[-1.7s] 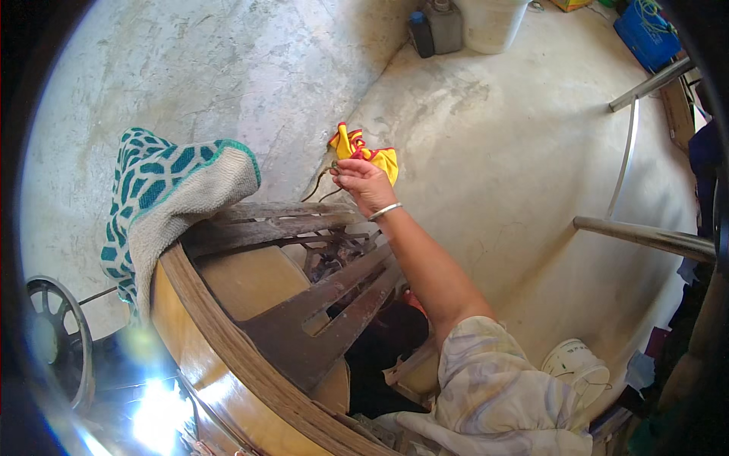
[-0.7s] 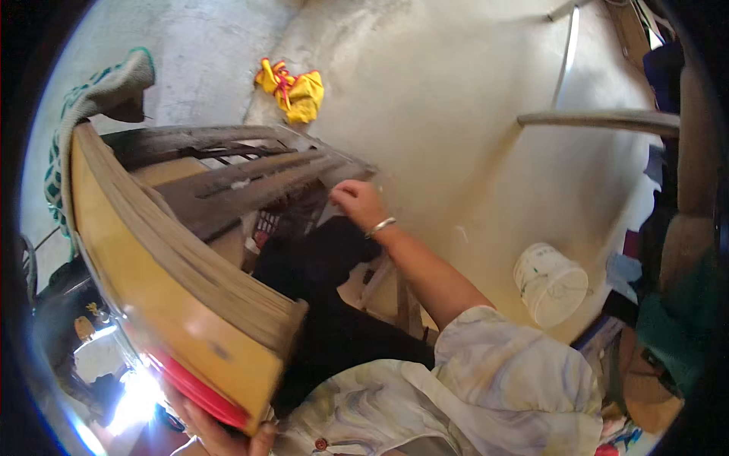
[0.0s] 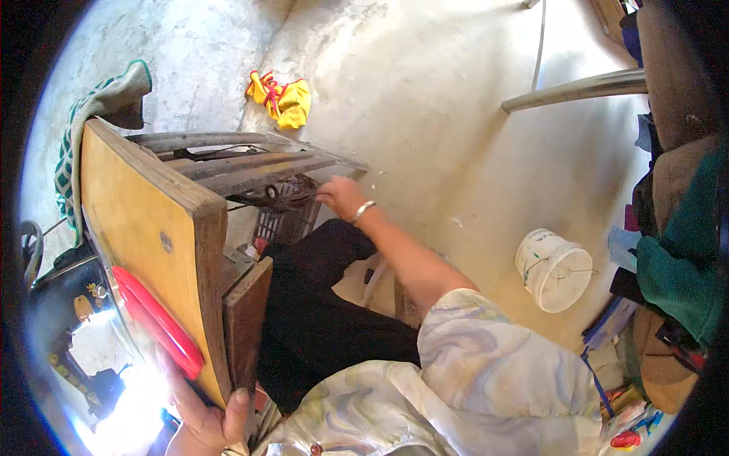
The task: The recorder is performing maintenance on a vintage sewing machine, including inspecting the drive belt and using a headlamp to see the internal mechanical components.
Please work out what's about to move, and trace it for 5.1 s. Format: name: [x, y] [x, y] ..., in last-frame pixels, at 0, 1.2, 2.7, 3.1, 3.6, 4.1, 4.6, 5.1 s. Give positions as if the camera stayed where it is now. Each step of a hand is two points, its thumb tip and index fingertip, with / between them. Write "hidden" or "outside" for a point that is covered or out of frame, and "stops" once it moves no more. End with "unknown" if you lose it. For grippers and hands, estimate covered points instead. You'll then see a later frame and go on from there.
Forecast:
thin brown drive belt: [294, 197] [320, 206] [342, 188] [345, 193] [342, 193] [368, 168] [356, 177] [354, 176]
left hand: [237, 399]/[159, 351] [229, 384]/[158, 331] [227, 378]/[164, 342] [230, 380]/[163, 352] [227, 380]/[157, 352] [199, 421]/[150, 407] unknown
right hand: [319, 199]/[323, 196] [351, 219]/[345, 217] [349, 203]/[352, 199] [350, 213]/[356, 202] [346, 207]/[348, 203] [370, 179]/[376, 174] [364, 184]/[369, 182] [360, 185]/[366, 179]

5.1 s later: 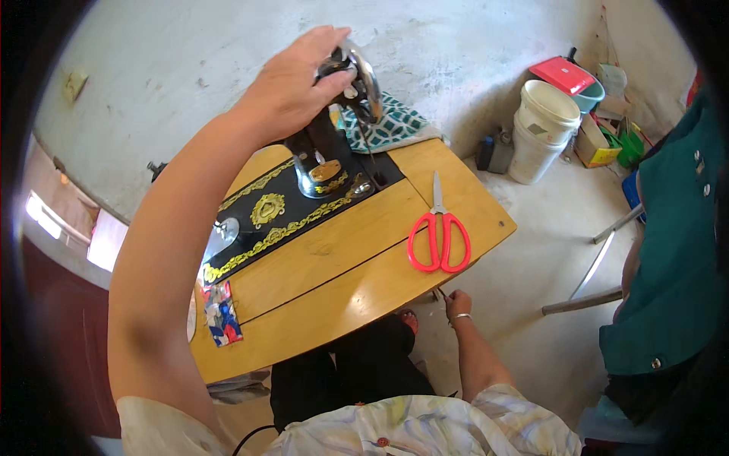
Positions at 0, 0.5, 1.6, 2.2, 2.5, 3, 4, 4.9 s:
black vintage sewing machine head: [305, 148] [305, 148] [267, 144] [260, 137] [259, 137] [247, 136] stops
thin brown drive belt: [440, 293] [382, 141] stops
thin dark sewing thread: [321, 249] [321, 249] hidden hidden hidden hidden [275, 257] [134, 132]
left hand: [339, 76]/[345, 35] [206, 291]/[201, 271] [230, 303]/[218, 280] [232, 308]/[228, 286] [234, 311]/[227, 286] [232, 308]/[224, 284] [207, 287]/[197, 258] [130, 138]/[137, 160]
right hand: [444, 298]/[450, 298] [409, 348]/[397, 335] [241, 113]/[234, 90] [251, 108]/[247, 92] [249, 112]/[247, 96] [218, 68]/[229, 68] [256, 257]/[254, 257] [146, 101]/[141, 126]

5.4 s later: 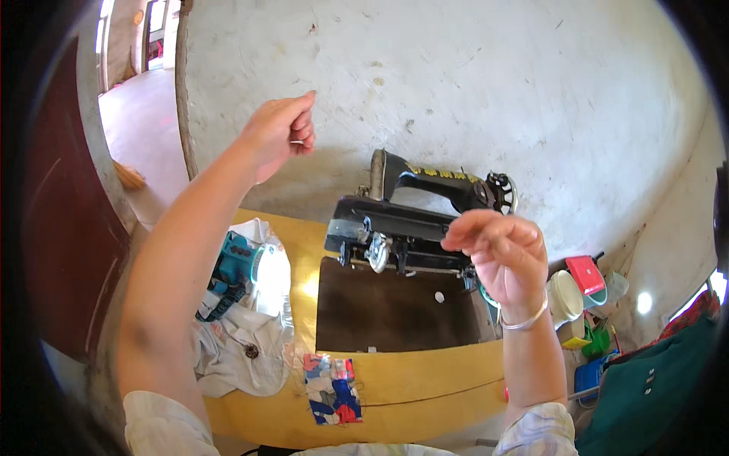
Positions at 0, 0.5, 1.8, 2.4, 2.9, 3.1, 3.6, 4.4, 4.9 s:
red-handled scissors: [506, 392] [506, 392] [506, 392] [506, 392] [511, 377] [509, 378] [509, 379] [403, 302] [521, 372]
thin dark sewing thread: [376, 160] [290, 142] [307, 137] [243, 141] [260, 135] [264, 132] hidden hidden hidden
left hand: [314, 95]/[293, 125] [205, 109]/[193, 132] [233, 106]/[238, 125] [132, 19]/[132, 62] [158, 6]/[151, 40] [160, 3]/[153, 40] unknown
right hand: [502, 243]/[486, 247] [415, 177]/[407, 175] [376, 128]/[378, 142] [529, 319]/[533, 314] [518, 382]/[525, 368] [514, 390]/[519, 375] [514, 384]/[516, 365] [421, 298]/[398, 277] [522, 380]/[529, 363]

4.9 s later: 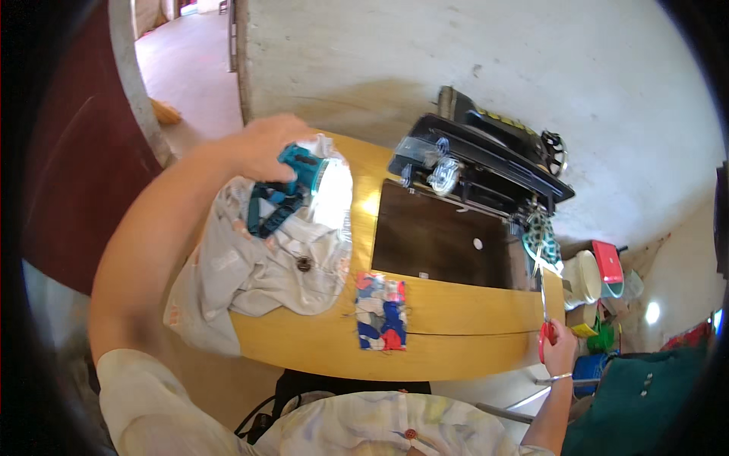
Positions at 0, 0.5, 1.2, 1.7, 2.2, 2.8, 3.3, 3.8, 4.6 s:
teal headlamp with strap: [298, 177] [306, 159] [365, 255] [365, 250] [364, 251] [361, 255] [358, 260] [471, 335] [476, 310]
left hand: [288, 172]/[305, 140] [323, 171]/[321, 144] [381, 219]/[394, 249] [379, 203]/[398, 241] [378, 203]/[401, 242] [376, 205]/[395, 249] [370, 221]/[383, 250] [471, 287]/[478, 310] [447, 252]/[472, 291]
right hand: [544, 338]/[553, 322] [544, 333]/[551, 321] [457, 224]/[453, 190] [452, 226]/[447, 175] [470, 211]/[460, 176] [446, 225]/[477, 178] [475, 264]/[480, 230] [516, 249]/[514, 235] [503, 218]/[499, 216]

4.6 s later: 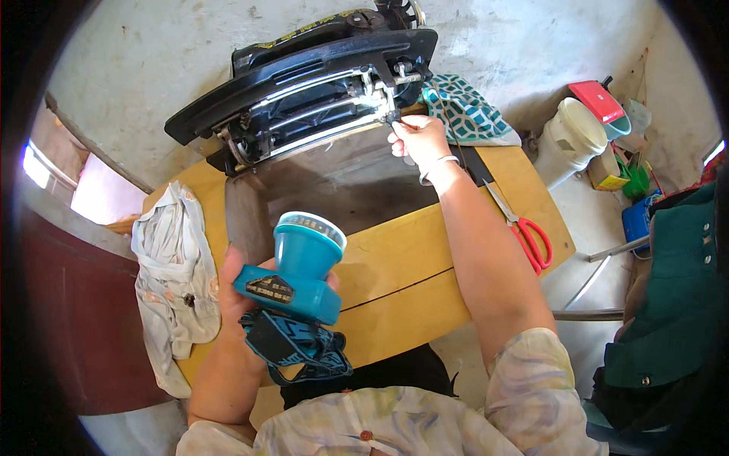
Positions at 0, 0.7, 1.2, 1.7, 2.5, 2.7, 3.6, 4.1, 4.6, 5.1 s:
teal headlamp with strap: [296, 291] [327, 282] [295, 282] [324, 286] [331, 284] [327, 283] [333, 282] [310, 274] [355, 240] [399, 227]
left hand: [224, 242]/[321, 254] [238, 232]/[351, 239] [224, 240]/[307, 246] [257, 233]/[352, 253] [264, 234]/[357, 250] [260, 232]/[356, 251] [267, 229]/[354, 250] [241, 231]/[331, 241] [266, 191]/[366, 206] [308, 187]/[402, 195]
right hand: [393, 122]/[390, 124] [384, 113]/[380, 104] [398, 101]/[384, 113] [402, 108]/[394, 113] [407, 105]/[397, 103] [404, 117]/[400, 104] [403, 126]/[399, 105] [400, 121]/[394, 106] [406, 144]/[395, 119] [421, 82]/[410, 70]

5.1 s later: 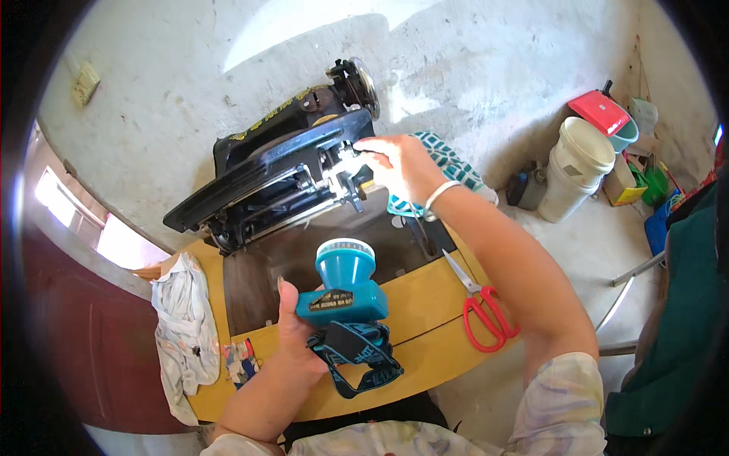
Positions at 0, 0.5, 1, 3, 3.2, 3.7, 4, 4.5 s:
teal headlamp with strap: [345, 308] [340, 300] [377, 280] [367, 299] [366, 300] [354, 278] [366, 264] [366, 258]
left hand: [260, 280]/[353, 276] [261, 275]/[352, 261] [284, 262]/[379, 253] [299, 283]/[383, 264] [306, 286]/[389, 267] [305, 247]/[375, 247] [326, 234]/[361, 228] [335, 228]/[357, 224]
right hand: [370, 159]/[359, 148] [368, 174]/[351, 160] [381, 200]/[378, 204] [346, 200]/[343, 196] [344, 190]/[343, 190] [364, 186]/[370, 180] [391, 171]/[388, 167] [424, 128]/[418, 148]

